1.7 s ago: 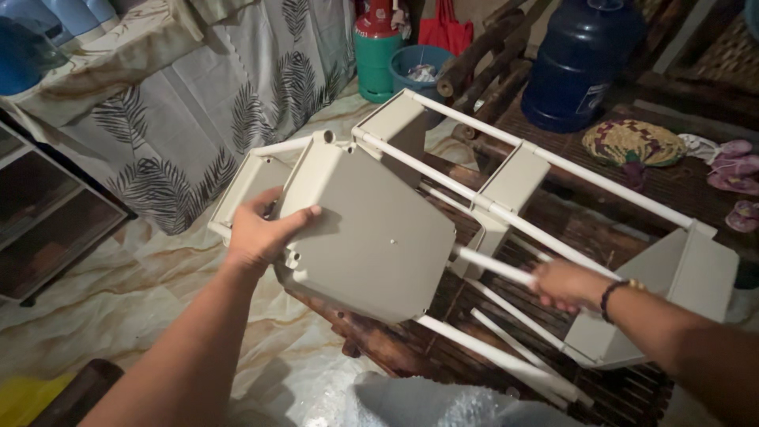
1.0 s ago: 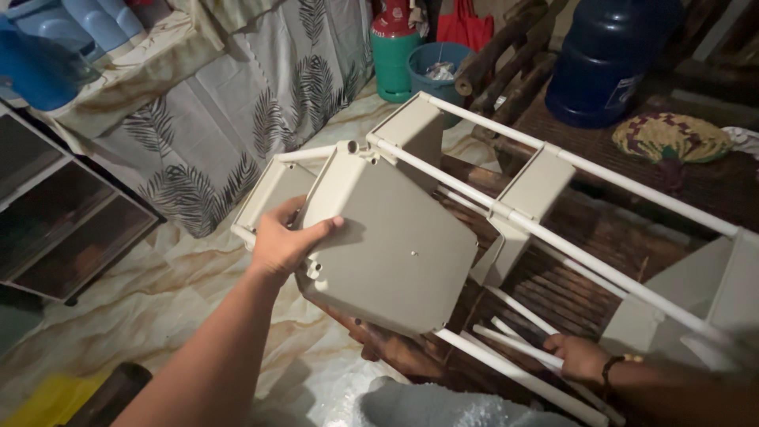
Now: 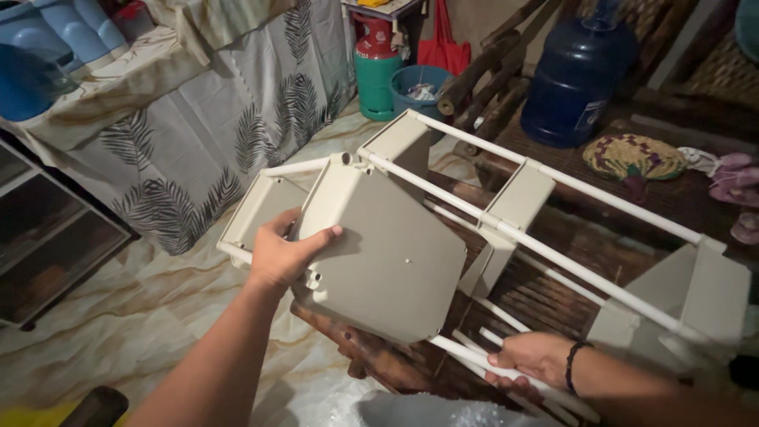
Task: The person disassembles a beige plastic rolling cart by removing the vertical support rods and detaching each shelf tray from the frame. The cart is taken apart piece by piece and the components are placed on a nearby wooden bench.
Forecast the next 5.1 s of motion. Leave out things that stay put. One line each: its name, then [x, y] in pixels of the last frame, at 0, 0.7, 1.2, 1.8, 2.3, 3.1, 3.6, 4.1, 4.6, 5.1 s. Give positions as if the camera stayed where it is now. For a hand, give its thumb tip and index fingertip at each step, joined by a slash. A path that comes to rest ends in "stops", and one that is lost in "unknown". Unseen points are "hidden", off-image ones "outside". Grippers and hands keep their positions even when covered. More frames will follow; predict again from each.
beige plastic shelf tray: [379, 249] [377, 251] [382, 247] [373, 236] [378, 242] [352, 226] [361, 227] [352, 233] [373, 232] [410, 308]
beige shelf tray with rods: [261, 213] [272, 203] [266, 207] [253, 217] [259, 214] [224, 246] [234, 246] [230, 259] [245, 252] [311, 217]
white support rod: [512, 377] [520, 393] [505, 373] [495, 345] [519, 365] [513, 316] [562, 376] [558, 395] stops
white support rod: [299, 167] [297, 170] [301, 164] [287, 169] [290, 167] [251, 184] [254, 187] [245, 196] [267, 191] [369, 186]
left hand: [334, 233]/[303, 216] [315, 227]/[298, 213] [330, 220]/[319, 216] [322, 210]/[311, 220] [325, 224]/[312, 216] [296, 209]/[287, 222] [307, 216]/[286, 220] [300, 231]/[291, 238] [290, 271]/[299, 256] [293, 249]/[304, 252]
right hand: [490, 364]/[492, 379] [489, 382]/[478, 390] [480, 381]/[491, 375] [483, 349]/[497, 351] [481, 337]/[493, 359] [524, 330]/[523, 319] [548, 387]/[546, 361] [384, 283]/[375, 237] [334, 320]/[285, 266] [335, 317]/[330, 279]

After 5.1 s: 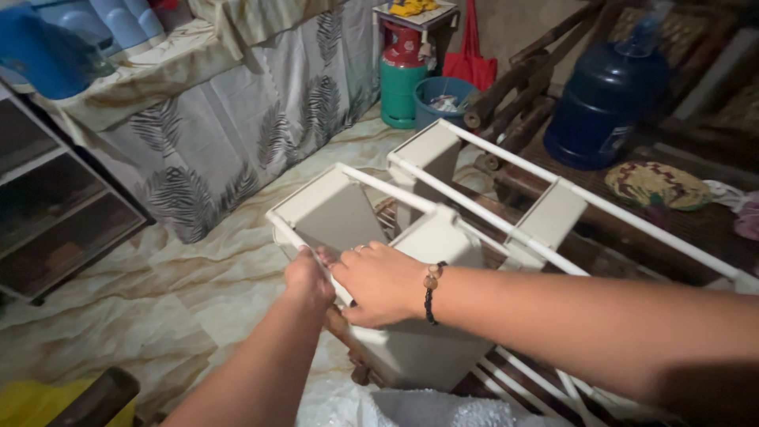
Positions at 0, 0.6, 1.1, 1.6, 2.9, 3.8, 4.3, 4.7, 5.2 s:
beige plastic shelf tray: [421, 314] [458, 310] [462, 325] [427, 305] [367, 353] [371, 363] [374, 355] [390, 355] [378, 320]
beige shelf tray with rods: [330, 216] [335, 219] [348, 221] [314, 133] [286, 179] [298, 250] [306, 241] [266, 213] [227, 177]
white support rod: [389, 190] [409, 204] [444, 195] [445, 128] [418, 218] [422, 272] [423, 269] [392, 244] [359, 205]
white support rod: hidden [399, 277] [397, 289] [371, 274] [364, 269] hidden hidden [343, 302] [316, 260]
white support rod: hidden [361, 348] [340, 335] [280, 273] [225, 271] [243, 301] [249, 286] [218, 273] [171, 253]
left hand: [305, 246]/[316, 250] [312, 235]/[328, 257] [301, 257]/[309, 271] [250, 246]/[277, 267] [283, 185]/[308, 209] [302, 222]/[325, 235] [315, 212]/[336, 226] [268, 172]/[290, 188] [241, 174]/[260, 194]
right hand: [352, 316]/[348, 278] [393, 362]/[386, 333] [433, 308]/[428, 288] [495, 241]/[486, 221] [421, 356]/[389, 322] [349, 312]/[370, 297] [359, 297]/[371, 287] [378, 305]/[401, 300] [399, 308]/[406, 293]

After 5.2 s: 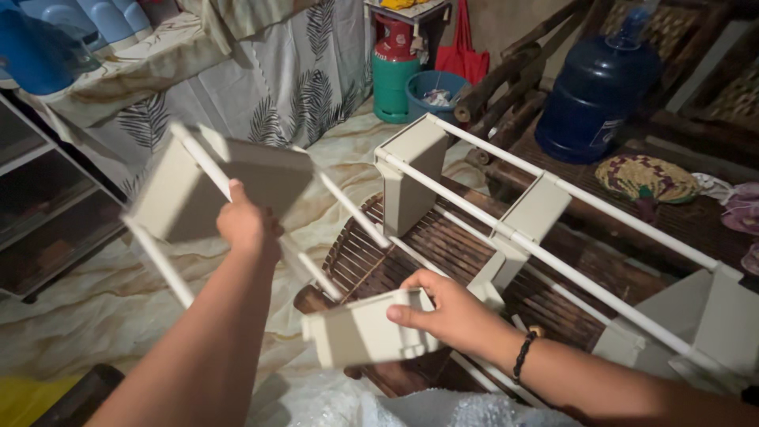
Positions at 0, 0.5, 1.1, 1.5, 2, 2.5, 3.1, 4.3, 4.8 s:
beige plastic shelf tray: [374, 329] [389, 284] [405, 268] [402, 274] [374, 294] [401, 301] [407, 302] [392, 302] [392, 302]
beige shelf tray with rods: [219, 184] [166, 246] [208, 262] [204, 261] [185, 254] [155, 256] [138, 246] [301, 172] [337, 223]
white support rod: [353, 210] [302, 239] hidden hidden hidden [283, 257] [274, 272] [415, 244] [461, 269]
white support rod: [311, 267] hidden hidden hidden hidden [248, 330] [223, 320] [366, 254] [392, 237]
white support rod: [163, 263] [131, 365] [168, 371] [158, 362] [124, 355] [84, 370] [46, 360] [206, 263] [299, 319]
left hand: [233, 181]/[253, 200] [281, 240]/[262, 275] [315, 256]/[282, 292] [308, 287]/[279, 289] [269, 297]/[245, 298] [164, 279]/[193, 303] [133, 289]/[158, 317] [174, 223]/[193, 261] [247, 185]/[201, 184]
right hand: [395, 316]/[402, 300] [377, 321]/[391, 289] [372, 353]/[353, 330] [366, 384]/[346, 341] [458, 261]/[475, 264] [478, 331]/[471, 334] [446, 346]/[447, 348] [426, 182]/[400, 205] [446, 190]/[435, 217]

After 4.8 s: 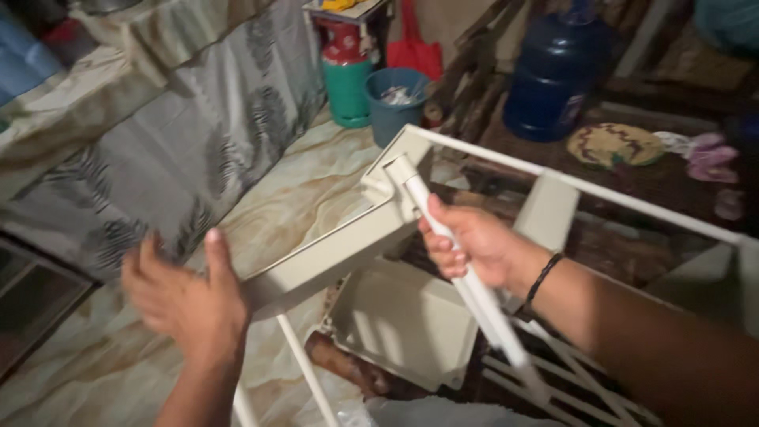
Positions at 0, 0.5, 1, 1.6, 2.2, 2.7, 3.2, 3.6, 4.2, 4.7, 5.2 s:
beige shelf tray with rods: [326, 255] [363, 247] [322, 243] [296, 264] [295, 267] [285, 290] [298, 285] [305, 289] [306, 291] [313, 276] [334, 274]
white support rod: [468, 279] [578, 388] [524, 404] hidden outside hidden [555, 345] [558, 377] [572, 385] outside outside
white support rod: [388, 258] [415, 234] [446, 206] [440, 227] [434, 248] [428, 251] [424, 254] [430, 259] [435, 267] [442, 246] [464, 262]
white support rod: [306, 370] [379, 356] [382, 367] [375, 399] [347, 409] [349, 423] [360, 417] [369, 422] [364, 422] [386, 407] [386, 411]
left hand: [218, 238]/[166, 246] [394, 234]/[366, 221] [323, 202]/[315, 228] [280, 212]/[280, 228] [275, 216]/[267, 245] [262, 236]/[270, 248] [268, 238]/[274, 233] [271, 243]/[278, 243] [279, 252]/[289, 260] [274, 235]/[288, 250] [290, 236]/[306, 249]
right hand: [436, 197]/[430, 228] [433, 213]/[415, 239] [428, 221]/[402, 262] [393, 242]/[406, 229] [456, 292]/[455, 339] [440, 296]/[453, 292] [578, 348]/[570, 354] [577, 380]/[575, 379] [596, 373]/[583, 363] [508, 253]/[494, 252] [495, 275]/[480, 295]

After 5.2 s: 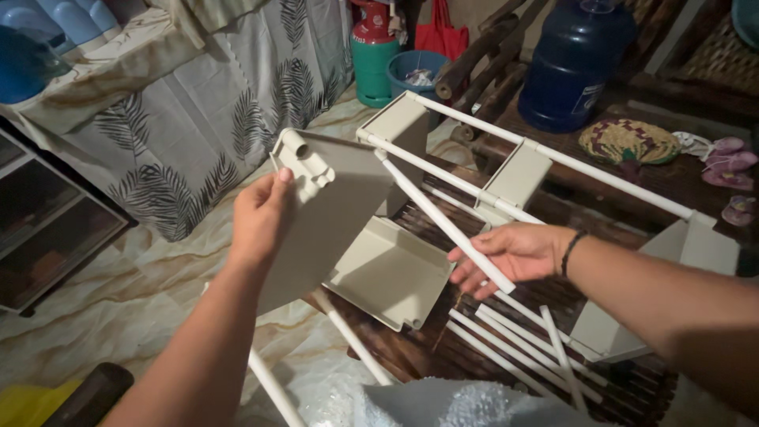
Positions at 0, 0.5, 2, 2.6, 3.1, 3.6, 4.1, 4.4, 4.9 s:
beige shelf tray with rods: [323, 216] [328, 213] [327, 189] [325, 198] [326, 195] [320, 203] [322, 214] [315, 215] [319, 221]
white support rod: [448, 225] [446, 210] [478, 227] [447, 193] [464, 227] [451, 195] [447, 210] [453, 207] [513, 322]
white support rod: [353, 342] [367, 331] [392, 303] [357, 306] [369, 317] [374, 319] [372, 327] [370, 326] [364, 333]
left hand: [285, 174]/[299, 190] [283, 171]/[299, 187] [222, 146]/[250, 175] [261, 161]/[278, 189] [241, 151]/[264, 185] [252, 156]/[272, 191] [262, 164]/[275, 195] [258, 163]/[276, 189] [288, 175]/[292, 204]
right hand: [475, 239]/[459, 258] [472, 236]/[469, 248] [484, 182]/[458, 215] [451, 227]/[473, 220] [474, 222]/[472, 254] [459, 231]/[478, 216] [461, 234]/[462, 255] [488, 246]/[504, 240] [531, 346]/[529, 339]

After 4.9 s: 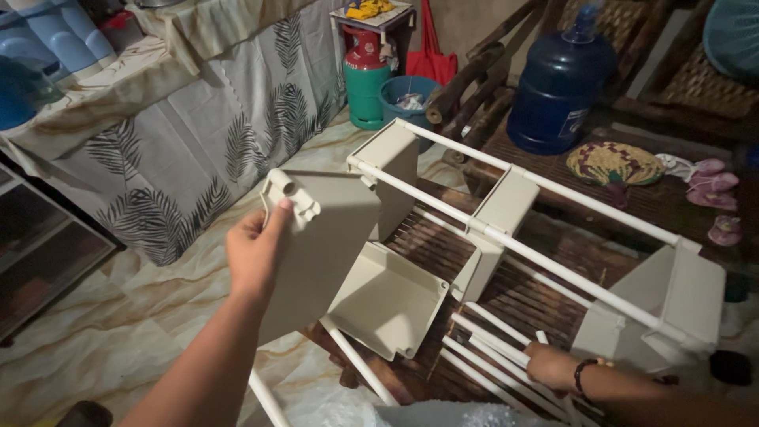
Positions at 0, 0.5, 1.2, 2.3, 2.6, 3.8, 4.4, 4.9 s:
beige shelf tray with rods: [314, 249] [315, 244] [303, 150] [339, 97] [327, 85] [331, 128] [342, 135] [302, 141]
white support rod: [510, 348] [500, 358] hidden [535, 369] stops
white support rod: [359, 364] [358, 362] [433, 293] [443, 236] [443, 218] [457, 233] [471, 267] [457, 281]
left hand: [284, 204]/[287, 232] [303, 220]/[290, 228] [234, 114]/[232, 117] [321, 200]/[296, 165] [296, 150]/[285, 139] [327, 196]/[321, 190] [335, 207]/[329, 201] [312, 204]/[304, 202]
right hand: [529, 373]/[527, 365] [520, 363]/[526, 336] [447, 298]/[441, 329] [448, 262]/[455, 277] [452, 219]/[451, 241] [448, 255]/[461, 239] [463, 253]/[478, 288] [486, 305]/[494, 307]

